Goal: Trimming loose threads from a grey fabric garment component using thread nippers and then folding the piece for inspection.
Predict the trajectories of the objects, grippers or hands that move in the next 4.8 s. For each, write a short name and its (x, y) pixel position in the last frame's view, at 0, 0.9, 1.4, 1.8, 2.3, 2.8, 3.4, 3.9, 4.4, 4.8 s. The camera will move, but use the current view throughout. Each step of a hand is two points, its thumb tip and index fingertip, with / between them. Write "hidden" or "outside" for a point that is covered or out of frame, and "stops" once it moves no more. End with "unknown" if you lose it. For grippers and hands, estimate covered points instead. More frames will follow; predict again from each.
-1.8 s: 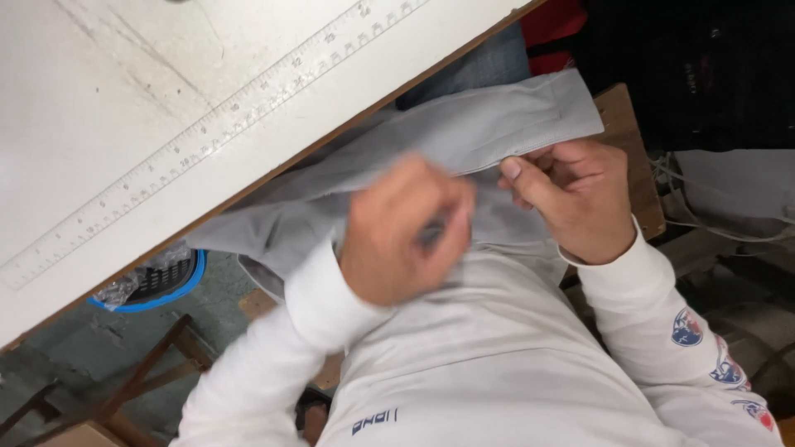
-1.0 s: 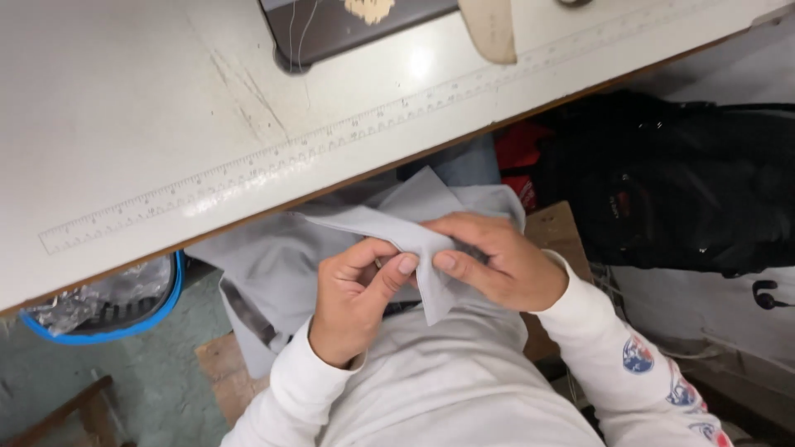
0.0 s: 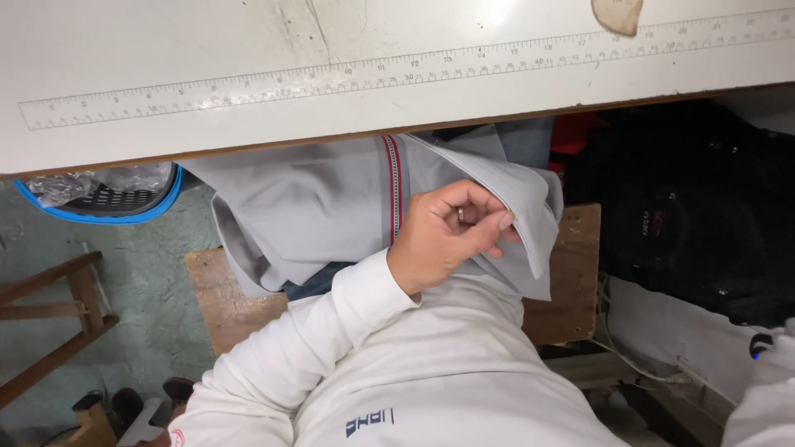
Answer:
dark metal thread nippers: hidden hidden hidden (569, 263) (545, 228) (572, 212) (535, 245) (529, 236) (530, 234) (544, 240)
right hand: (667, 1)/(688, 12) (520, 225)/(515, 214) (529, 211)/(527, 209) (526, 260)/(561, 229) (533, 227)/(525, 215) (532, 217)/(559, 180) (527, 255)/(542, 239) (527, 249)/(537, 232) (529, 246)/(544, 233) (531, 252)/(547, 228)

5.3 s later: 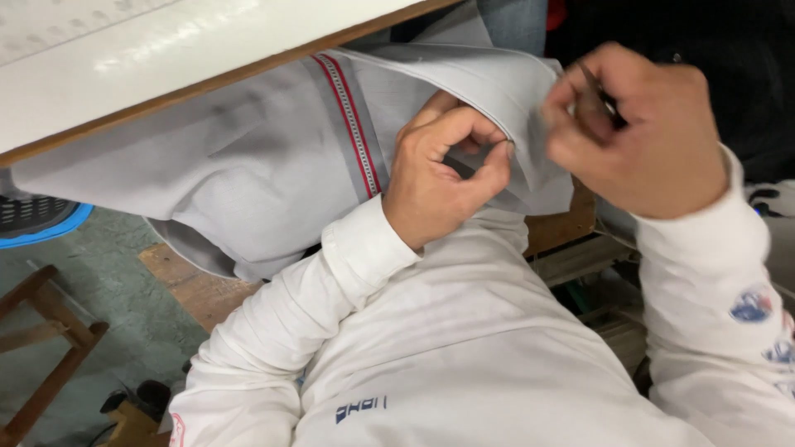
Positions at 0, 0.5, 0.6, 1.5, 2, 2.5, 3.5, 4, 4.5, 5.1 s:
dark metal thread nippers: (601, 98) (583, 124) (585, 128) (561, 164) (554, 163) (552, 160) (563, 133) (566, 115) (541, 176) (537, 162)
left hand: (506, 149)/(501, 149) (504, 146)/(499, 146) (510, 144)/(501, 142) (520, 144)/(506, 138) (523, 146)/(513, 141) (513, 150)/(505, 147) (500, 155)/(494, 152) (493, 153)/(486, 152) stops
right hand: (563, 126)/(560, 108) (542, 130)/(542, 132) (542, 131)/(542, 132) (545, 175)/(554, 157) (544, 175)/(550, 163) (539, 172)/(542, 153) (532, 132)/(531, 127) (527, 110)/(526, 108) (518, 187)/(528, 166) (512, 168)/(529, 152)

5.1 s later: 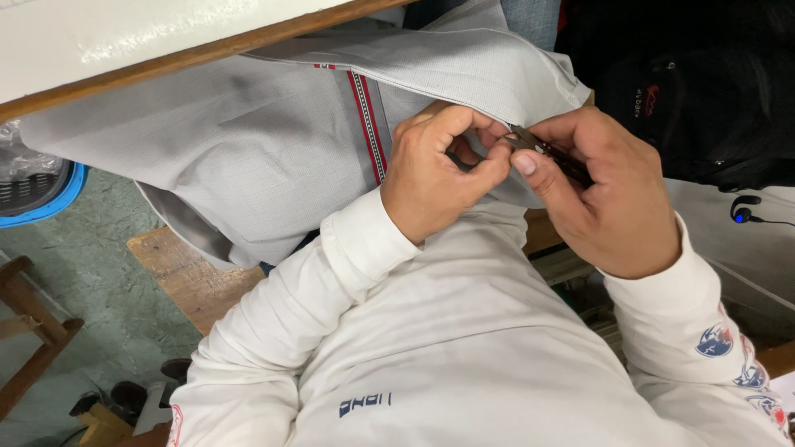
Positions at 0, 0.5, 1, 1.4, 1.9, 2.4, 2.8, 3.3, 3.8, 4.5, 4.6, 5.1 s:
grey fabric garment: (342, 130) (339, 132) (340, 130) (338, 126) (343, 130) (332, 133) (336, 135) (322, 136) (331, 129) (324, 131) stops
dark metal thread nippers: (547, 151) (553, 142) (572, 101) (558, 117) (540, 169) (535, 153) (540, 146) (542, 94) (546, 79) (507, 134) (508, 132) (521, 142)
left hand: (504, 148)/(500, 139) (511, 143)/(496, 142) (493, 157)/(485, 161) (487, 139)/(478, 147) (502, 140)/(491, 141) (495, 149)/(486, 143) (504, 148)/(489, 145) (482, 149)/(473, 161) (482, 128)/(468, 138) (469, 139)/(466, 133) (473, 139)/(467, 134) (477, 153)/(469, 156)
right hand: (522, 156)/(538, 142) (523, 143)/(536, 140) (532, 88)/(530, 86) (525, 97)/(531, 100) (522, 185)/(539, 145) (517, 160)/(539, 134) (516, 152)/(546, 122) (522, 95)/(522, 88) (529, 83)/(526, 78) (499, 147)/(516, 119) (500, 144)/(518, 116) (499, 156)/(517, 125)

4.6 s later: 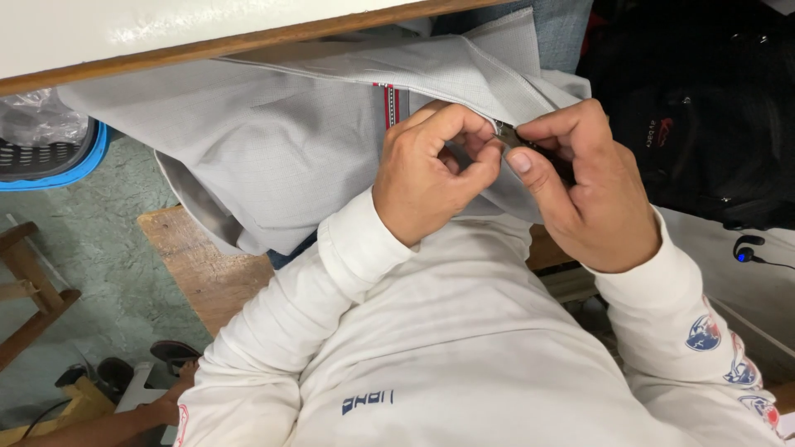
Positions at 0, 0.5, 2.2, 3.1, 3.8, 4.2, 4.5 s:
grey fabric garment: (348, 127) (350, 131) (403, 85) (407, 96) (412, 88) (422, 82) (421, 84)
left hand: (491, 149)/(487, 144) (494, 162)/(486, 165) (522, 167)/(509, 154) (513, 162)/(495, 161) (528, 180)/(518, 171) (535, 167)/(527, 166) (537, 169)/(526, 172)
right hand: (518, 156)/(537, 131) (515, 167)/(535, 139) outside (560, 137)/(574, 143) (542, 147)/(555, 155) (580, 150)/(590, 147) (554, 146)/(566, 156)

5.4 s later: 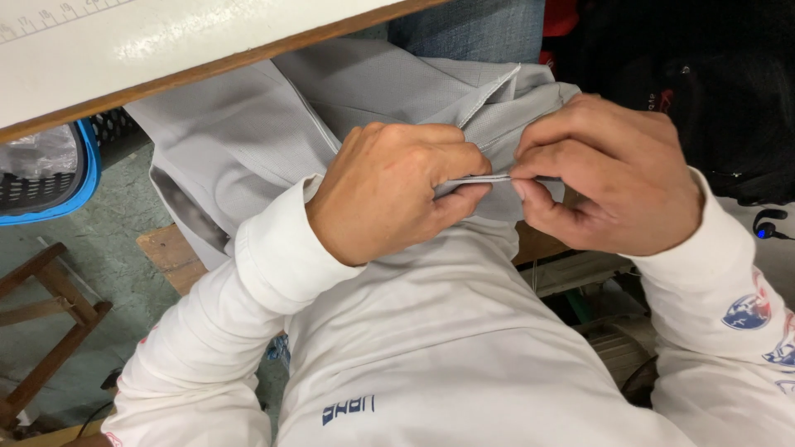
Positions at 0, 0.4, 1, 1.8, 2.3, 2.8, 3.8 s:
grey fabric garment: (354, 107) (339, 108) (340, 111) (332, 94) (329, 97) (317, 111) (298, 129)
left hand: (483, 182)/(470, 181) (474, 183)/(473, 177) (458, 198)/(447, 194) (441, 184)/(430, 175) (451, 172)/(437, 164) (457, 171)/(425, 170) (414, 134)/(412, 162)
right hand: (513, 168)/(525, 168) (521, 179)/(527, 170) (493, 212)/(491, 213) (467, 228)/(479, 157) (476, 184)/(478, 169) (474, 157)/(489, 161) (472, 163)/(477, 167)

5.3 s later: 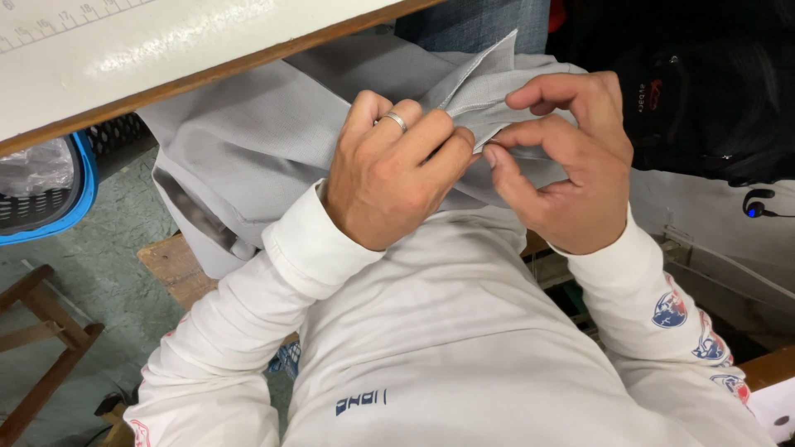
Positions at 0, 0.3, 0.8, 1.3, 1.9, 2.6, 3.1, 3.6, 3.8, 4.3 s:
grey fabric garment: (329, 122) (326, 122) (337, 119) (342, 123) (348, 113) (360, 106) (368, 108) (371, 106) (373, 104) (372, 75)
left hand: (465, 120)/(451, 145) (453, 119)/(442, 151) (449, 123)/(458, 151) (457, 134)/(491, 146) (474, 126)/(478, 158) (495, 141)/(485, 157) (496, 142)/(489, 163) (509, 148)/(494, 167) (509, 184)/(511, 186) (485, 167)/(477, 161)
right hand: (491, 139)/(498, 144) (549, 152)/(549, 158) (515, 138)/(512, 147) (526, 158)/(529, 164) (548, 136)/(517, 148) (510, 147)/(511, 158) (534, 160)/(535, 163) (529, 161)/(536, 164) (542, 220)/(538, 225) (537, 150)/(529, 96)

